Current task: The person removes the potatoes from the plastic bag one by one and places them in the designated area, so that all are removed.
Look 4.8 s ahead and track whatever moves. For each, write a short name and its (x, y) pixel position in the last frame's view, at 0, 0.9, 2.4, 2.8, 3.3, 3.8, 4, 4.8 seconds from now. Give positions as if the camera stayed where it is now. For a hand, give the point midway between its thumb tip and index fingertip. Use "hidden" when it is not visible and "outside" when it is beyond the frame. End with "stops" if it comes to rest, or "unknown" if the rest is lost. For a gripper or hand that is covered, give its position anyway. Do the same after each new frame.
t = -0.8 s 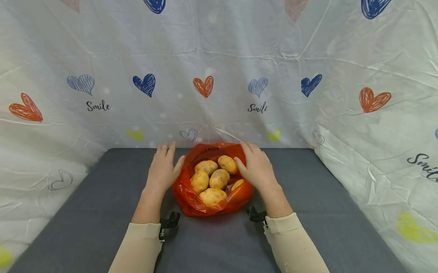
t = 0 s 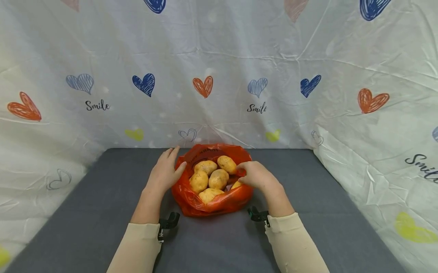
yellow potato: (237, 185) (239, 187) (239, 167) (243, 159) (258, 149) (268, 150) (268, 154) (264, 167)
right hand: (236, 175) (243, 184) (243, 165) (248, 157) (263, 148) (274, 151) (274, 154) (268, 164)

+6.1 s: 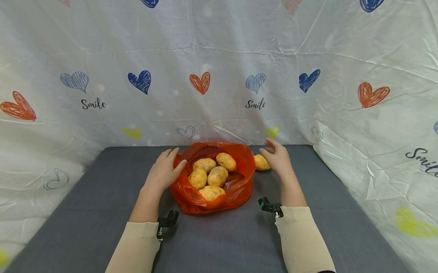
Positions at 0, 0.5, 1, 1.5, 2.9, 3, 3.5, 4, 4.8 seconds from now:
yellow potato: (212, 193) (212, 193) (212, 193) (212, 192) (219, 180) (219, 179) (228, 166) (251, 156) (286, 157)
right hand: (262, 143) (237, 153) (222, 183) (219, 193) (226, 179) (226, 178) (239, 166) (260, 157) (294, 159)

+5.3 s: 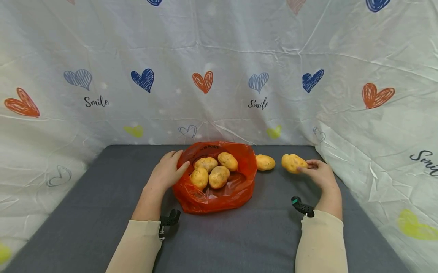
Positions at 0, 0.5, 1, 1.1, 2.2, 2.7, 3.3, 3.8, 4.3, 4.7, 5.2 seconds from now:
yellow potato: (219, 177) (219, 177) (219, 177) (219, 177) (219, 177) (219, 177) (218, 181) (218, 183) (219, 179) (223, 172) (239, 163)
right hand: (301, 165) (298, 166) (295, 162) (295, 162) (260, 144) (228, 164) (223, 174) (223, 179) (224, 176) (230, 168) (246, 159)

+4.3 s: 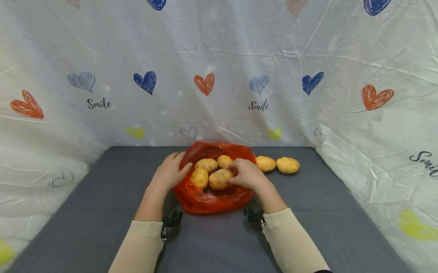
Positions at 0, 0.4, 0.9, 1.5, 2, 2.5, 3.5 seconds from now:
yellow potato: (221, 179) (226, 171) (241, 162) (265, 156) (274, 164) (268, 173) (266, 177)
right hand: (225, 177) (231, 169) (247, 160) (272, 155) (280, 161) (273, 169) (271, 171)

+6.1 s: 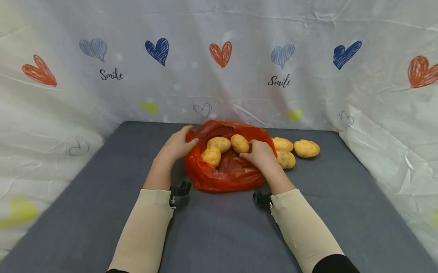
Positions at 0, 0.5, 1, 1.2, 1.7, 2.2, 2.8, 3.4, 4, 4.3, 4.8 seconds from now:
yellow potato: (240, 143) (241, 144) (240, 140) (243, 139) (276, 137) (313, 154) (311, 162) (310, 163) (310, 165) stops
right hand: (243, 150) (244, 150) (246, 143) (249, 141) (287, 136) (322, 151) (321, 158) (321, 158) (319, 158) (319, 159) (315, 142)

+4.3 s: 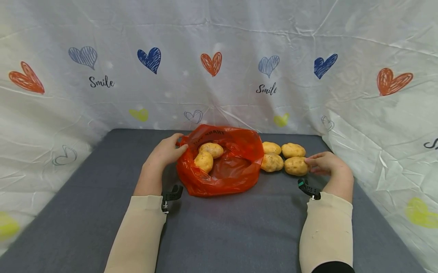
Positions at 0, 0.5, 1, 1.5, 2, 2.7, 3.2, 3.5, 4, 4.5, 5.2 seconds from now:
yellow potato: (204, 162) (204, 162) (204, 162) (204, 162) (204, 161) (204, 164) (205, 166) (209, 165) (233, 161) (265, 159) (274, 180)
right hand: (304, 160) (300, 144) (256, 137) (213, 152) (206, 160) (206, 163) (206, 166) (209, 166) (237, 160) (273, 160) (282, 179)

